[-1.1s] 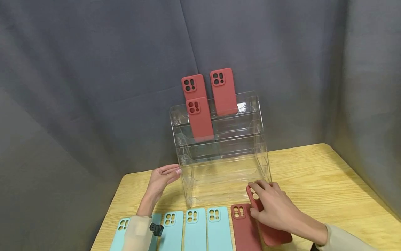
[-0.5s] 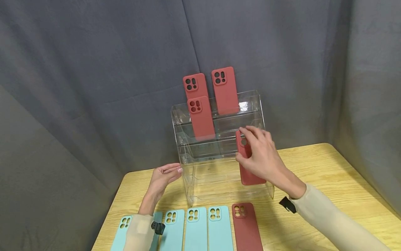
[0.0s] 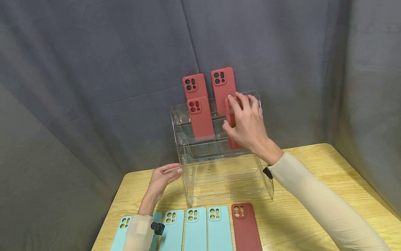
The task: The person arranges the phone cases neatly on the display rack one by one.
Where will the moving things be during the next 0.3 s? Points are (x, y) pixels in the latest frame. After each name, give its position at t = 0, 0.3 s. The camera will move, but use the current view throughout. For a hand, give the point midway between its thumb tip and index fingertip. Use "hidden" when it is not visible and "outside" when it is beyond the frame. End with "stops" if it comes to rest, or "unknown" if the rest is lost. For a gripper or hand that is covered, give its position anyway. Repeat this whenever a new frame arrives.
red phone case: (238, 123) (235, 110)
right hand: (226, 110) (223, 99)

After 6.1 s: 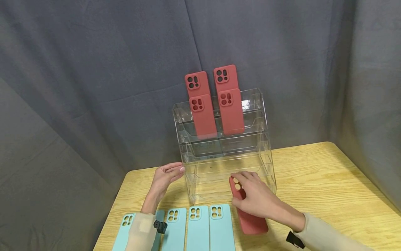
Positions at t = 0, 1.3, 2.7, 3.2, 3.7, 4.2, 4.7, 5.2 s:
red phone case: (248, 205) (238, 125) (235, 133) stops
left hand: (185, 164) (185, 164) (185, 164) (185, 164) (181, 167) (189, 182) (208, 191) (221, 199)
right hand: (231, 182) (227, 114) (223, 124) (223, 125) (236, 124) (262, 125) (268, 133) (267, 138)

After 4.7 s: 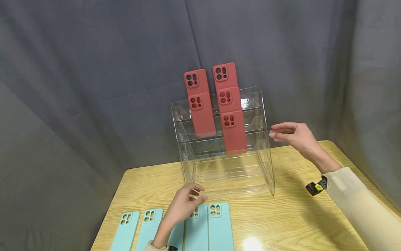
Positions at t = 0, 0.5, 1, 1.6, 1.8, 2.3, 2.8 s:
left hand: (207, 189) (220, 198) (224, 202) (227, 209) (229, 210) (233, 212) (235, 212)

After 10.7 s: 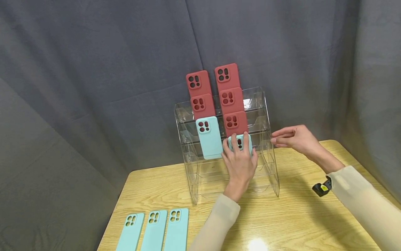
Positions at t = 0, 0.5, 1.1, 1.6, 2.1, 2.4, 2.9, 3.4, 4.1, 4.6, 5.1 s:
light blue phone case: (177, 232) (177, 232) (177, 232) (177, 232) (177, 232) (177, 232) (177, 232) (179, 230) (186, 204) (198, 183) (209, 162)
left hand: (248, 139) (246, 141) (218, 161) (197, 189) (191, 204) (190, 210) (191, 210) (192, 204) (195, 178) (206, 159) (217, 144)

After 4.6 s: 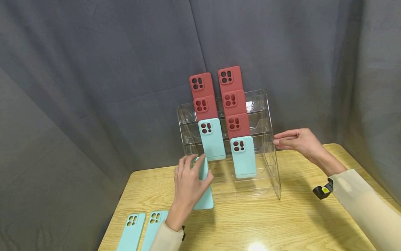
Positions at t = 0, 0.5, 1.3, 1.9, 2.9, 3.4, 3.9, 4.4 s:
light blue phone case: (200, 183) (210, 163) (215, 156) (216, 160) stops
left hand: (208, 160) (219, 145) (222, 140) (223, 143) (205, 162) (182, 192) (172, 205) (170, 212)

